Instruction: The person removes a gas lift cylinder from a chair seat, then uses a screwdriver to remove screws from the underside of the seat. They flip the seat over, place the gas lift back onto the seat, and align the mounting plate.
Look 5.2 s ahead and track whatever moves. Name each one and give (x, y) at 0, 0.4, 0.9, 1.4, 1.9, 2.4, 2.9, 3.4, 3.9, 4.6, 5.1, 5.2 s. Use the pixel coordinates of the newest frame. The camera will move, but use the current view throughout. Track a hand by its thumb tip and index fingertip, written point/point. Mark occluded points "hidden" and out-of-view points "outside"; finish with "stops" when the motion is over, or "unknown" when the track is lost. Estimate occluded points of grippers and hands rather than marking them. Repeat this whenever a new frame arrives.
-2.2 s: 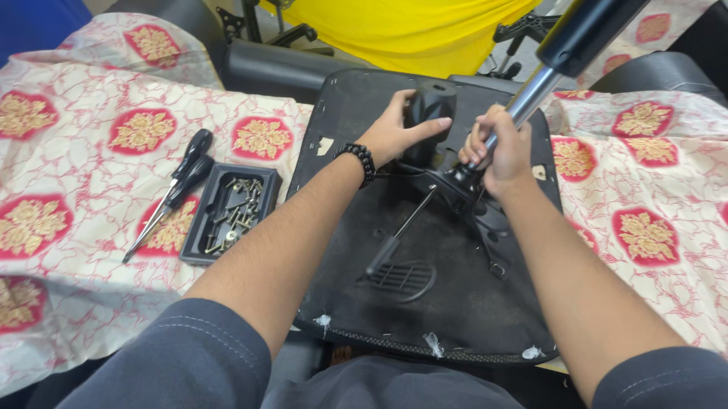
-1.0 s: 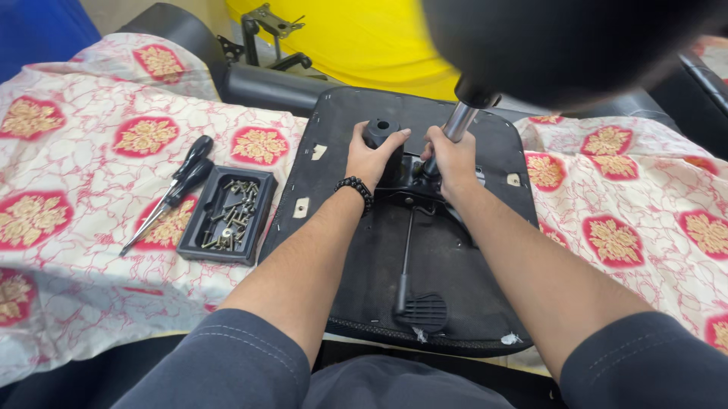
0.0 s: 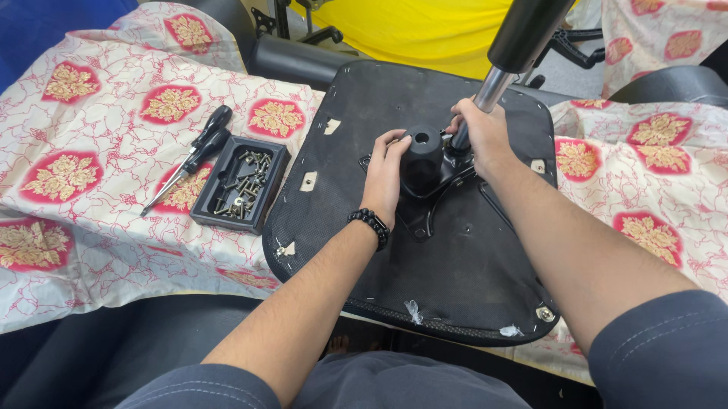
gas lift cylinder with black mounting plate and lever: (456, 145) (461, 159) (464, 152) (436, 155) (440, 146) (439, 148) (438, 143) (436, 144) (438, 140) (445, 140) stops
left hand: (404, 142)/(404, 136) (404, 158)/(413, 161) (404, 164)/(405, 162) (386, 183)/(385, 179) (407, 198)/(397, 181) (397, 201)/(401, 182) (386, 203)/(392, 185) (387, 197)/(398, 184) (385, 194)/(396, 185) (379, 194)/(387, 187) stops
right hand: (458, 106)/(459, 111) (460, 122)/(474, 123) (464, 168)/(490, 159) (444, 158)/(445, 144) (464, 149)/(449, 139) (478, 158)/(444, 162) (424, 192)/(455, 163) (422, 188)/(453, 162) (422, 185)/(452, 161) (476, 219)/(480, 208) (491, 224)/(488, 217) (483, 220)/(487, 214)

